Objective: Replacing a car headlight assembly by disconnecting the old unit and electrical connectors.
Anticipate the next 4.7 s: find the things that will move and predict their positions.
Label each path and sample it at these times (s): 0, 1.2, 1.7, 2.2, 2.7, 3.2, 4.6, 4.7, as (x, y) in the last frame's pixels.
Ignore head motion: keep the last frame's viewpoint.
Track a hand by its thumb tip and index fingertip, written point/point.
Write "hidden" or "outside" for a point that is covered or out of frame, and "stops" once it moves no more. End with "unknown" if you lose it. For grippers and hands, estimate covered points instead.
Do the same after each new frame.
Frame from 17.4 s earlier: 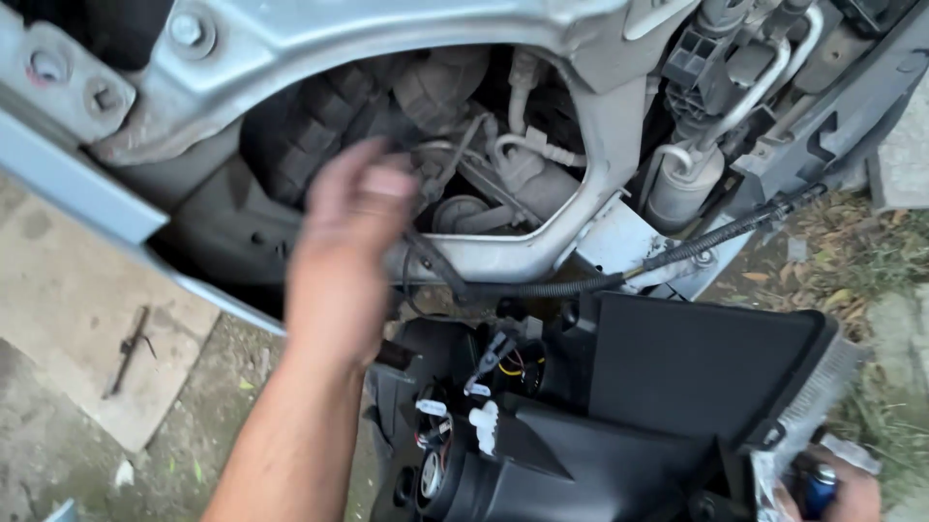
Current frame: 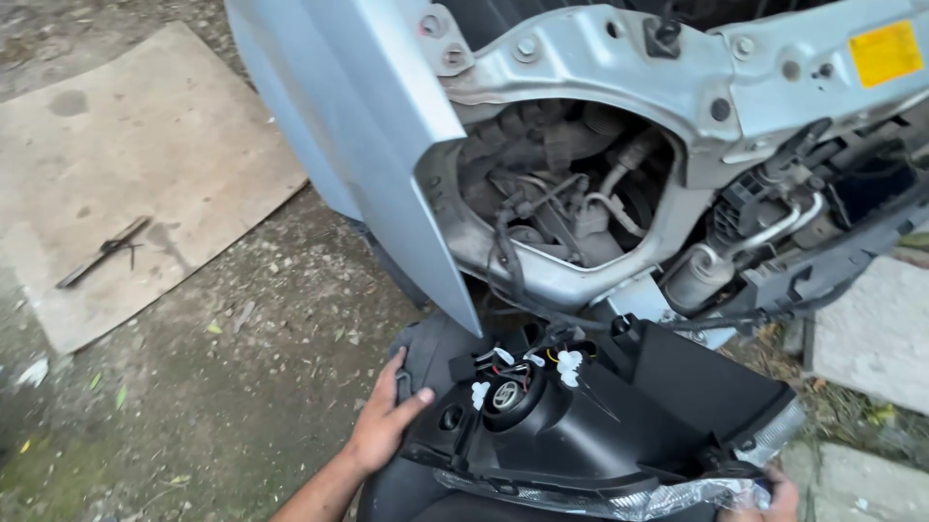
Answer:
black headlight assembly with clear lens: (598, 418) hidden hidden (622, 444) (617, 451) (591, 486) (597, 428) (598, 416)
blue-handled screwdriver: hidden hidden hidden hidden (769, 514) outside (751, 500) (789, 492)
left hand: (424, 396)/(402, 353) (276, 252)/(325, 229) (328, 375)/(348, 391) (403, 397)/(411, 353) (561, 376)/(572, 364) (549, 330)/(569, 295) (546, 340)/(556, 333) (546, 335)/(558, 335)

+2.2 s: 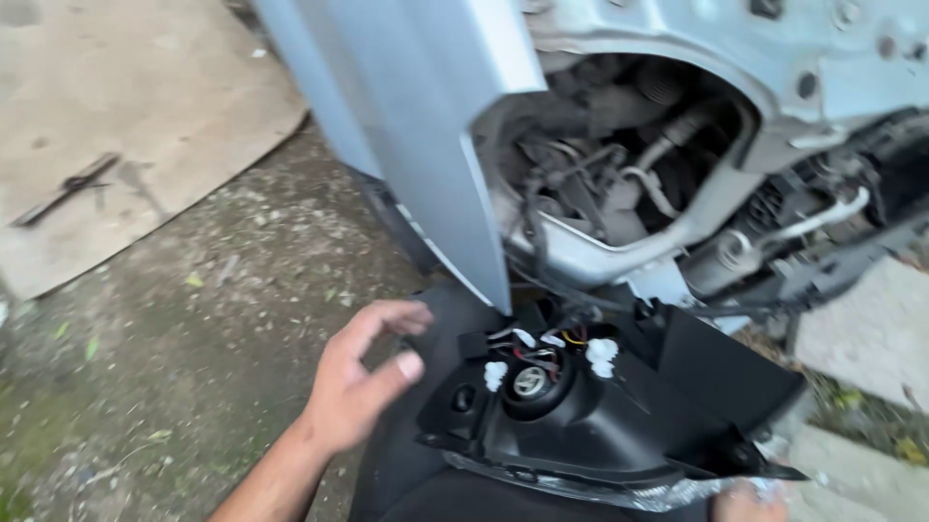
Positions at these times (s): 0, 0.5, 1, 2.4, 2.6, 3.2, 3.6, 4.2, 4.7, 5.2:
black headlight assembly with clear lens: (613, 406) (623, 421) (581, 445) (607, 398) (610, 386) (619, 400) (609, 397) (593, 393) (631, 383) (645, 326)
blue-handled screwdriver: hidden (759, 482) (740, 488) (748, 470) (791, 467) outside outside (809, 491) (844, 439) (818, 359)
left hand: (414, 365)/(422, 317) (604, 355)/(613, 341) (586, 302)/(609, 264) (561, 306)/(571, 299) (562, 301)/(572, 301) (391, 294)/(397, 275) unknown
right hand: (745, 496)/(768, 464) (724, 470)/(758, 455) (728, 494)/(754, 480) (740, 443)/(751, 439) (773, 443)/(793, 430) (922, 520)/outside outside/(849, 470) (759, 463)/(739, 445) (853, 355)/(841, 386) (816, 273)/(814, 303)

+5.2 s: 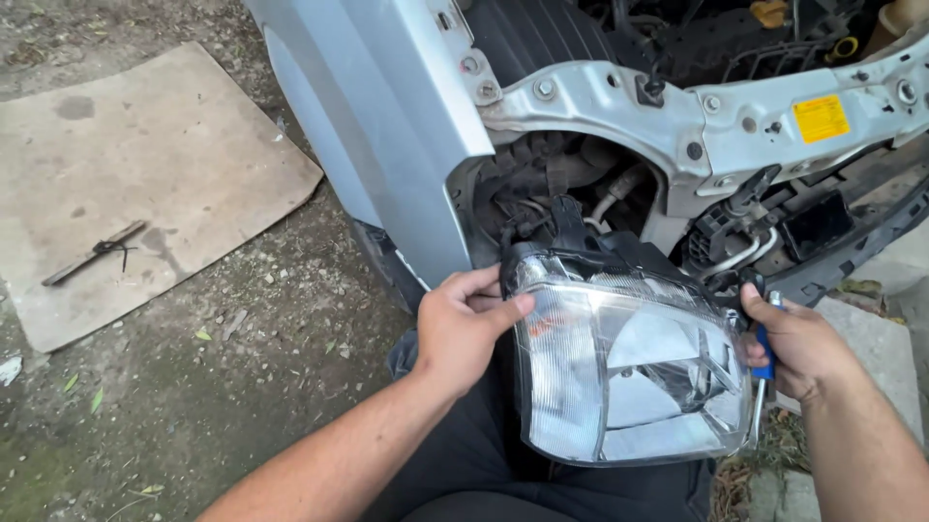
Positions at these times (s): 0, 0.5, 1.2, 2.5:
black headlight assembly with clear lens: (627, 348) (619, 347) (605, 398) (650, 433)
blue-handled screwdriver: (764, 360) (763, 348) (777, 374) hidden
left hand: (524, 308)/(500, 276) (511, 296)/(490, 268) (481, 451)/(463, 393) (542, 367)/(543, 347)
right hand: (750, 290)/(753, 314) (746, 279)/(748, 301) (751, 348)/(733, 355) unknown

